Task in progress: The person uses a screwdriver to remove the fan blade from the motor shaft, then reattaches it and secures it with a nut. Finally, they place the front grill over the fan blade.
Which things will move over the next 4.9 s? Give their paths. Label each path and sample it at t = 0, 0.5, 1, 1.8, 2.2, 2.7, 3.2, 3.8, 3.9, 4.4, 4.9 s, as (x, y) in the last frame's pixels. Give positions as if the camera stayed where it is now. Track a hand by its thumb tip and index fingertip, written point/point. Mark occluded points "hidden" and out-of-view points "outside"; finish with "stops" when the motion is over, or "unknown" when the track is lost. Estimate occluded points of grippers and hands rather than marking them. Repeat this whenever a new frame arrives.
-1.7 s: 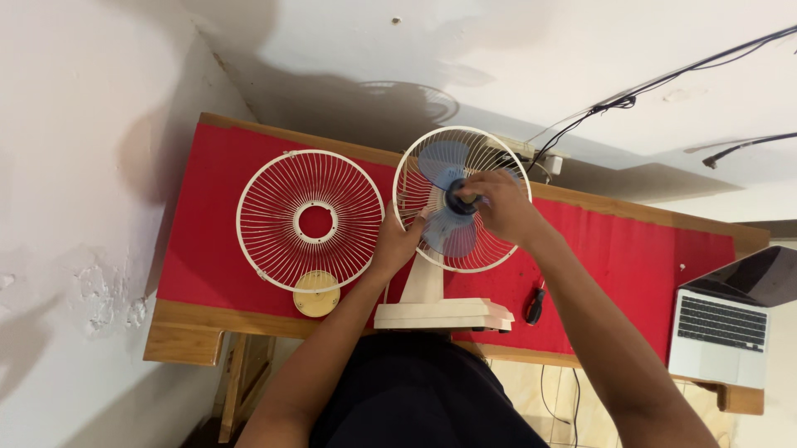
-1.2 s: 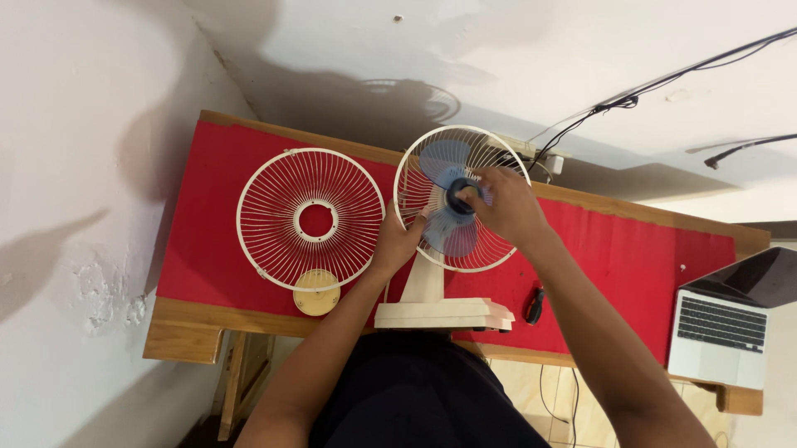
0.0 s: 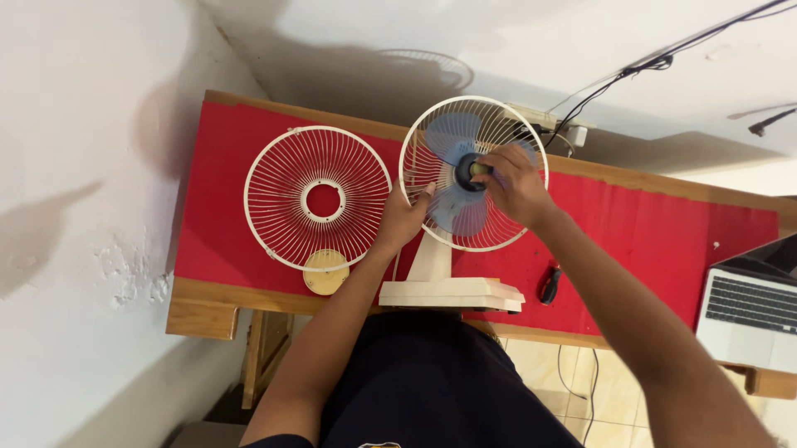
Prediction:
white table fan with blue blades: (461, 209) (462, 206) (463, 212) (502, 206) (562, 201) (526, 220) (511, 218) stops
small yellowish blade nut: (479, 169) (478, 168) (481, 170) (527, 162) (581, 165) (530, 184) (504, 181) (495, 179) stops
white round front grill: (320, 199) (320, 199) (320, 199) (320, 199) (320, 199) (312, 195) (376, 192) (377, 192) (377, 192) (377, 192) (386, 191)
left hand: (433, 185)/(421, 171) (426, 185)/(418, 170) (413, 230)/(398, 205) (463, 323)/(453, 267) (338, 231)/(308, 217) (262, 230)/(263, 226) (318, 205)/(324, 207) (301, 243)/(292, 229) (302, 246)/(294, 229) (305, 258)/(298, 248) (232, 252)/(278, 203)
right hand: (477, 177)/(481, 161) (476, 176)/(472, 160) (485, 310)/(482, 248) (490, 317)/(501, 284) (535, 311)/(548, 282) (519, 324)/(525, 296) (501, 319)/(509, 294) (484, 327)/(500, 285) (486, 324)/(500, 286) (415, 261)/(432, 257) (427, 225)/(418, 228)

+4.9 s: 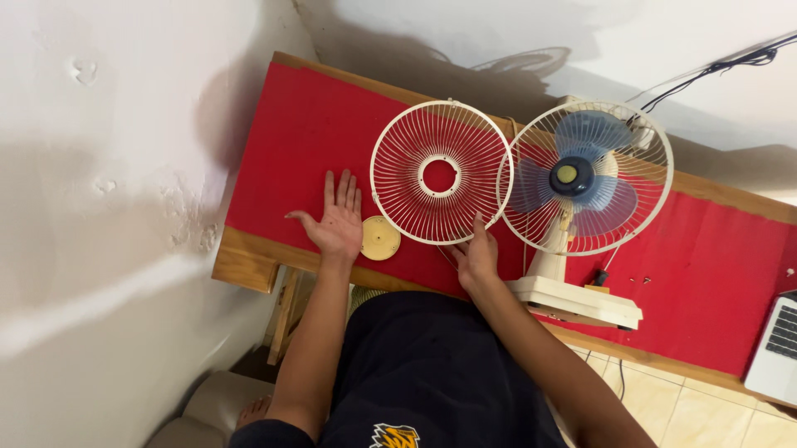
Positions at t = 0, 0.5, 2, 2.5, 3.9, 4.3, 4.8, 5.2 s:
pale yellow round cover disc: (379, 238) (383, 238) (448, 182) (453, 183) (437, 182) stops
left hand: (284, 216)/(331, 173) (368, 227)/(363, 221) (397, 174)/(437, 170) (433, 184)/(443, 169) (402, 176)/(441, 167) (398, 174)/(440, 165) (396, 173)/(440, 165) (392, 175)/(438, 167)
right hand: (479, 214)/(466, 217) (465, 229)/(469, 220) (474, 232)/(485, 216) (486, 240)/(493, 225) (484, 235)/(493, 219) stops

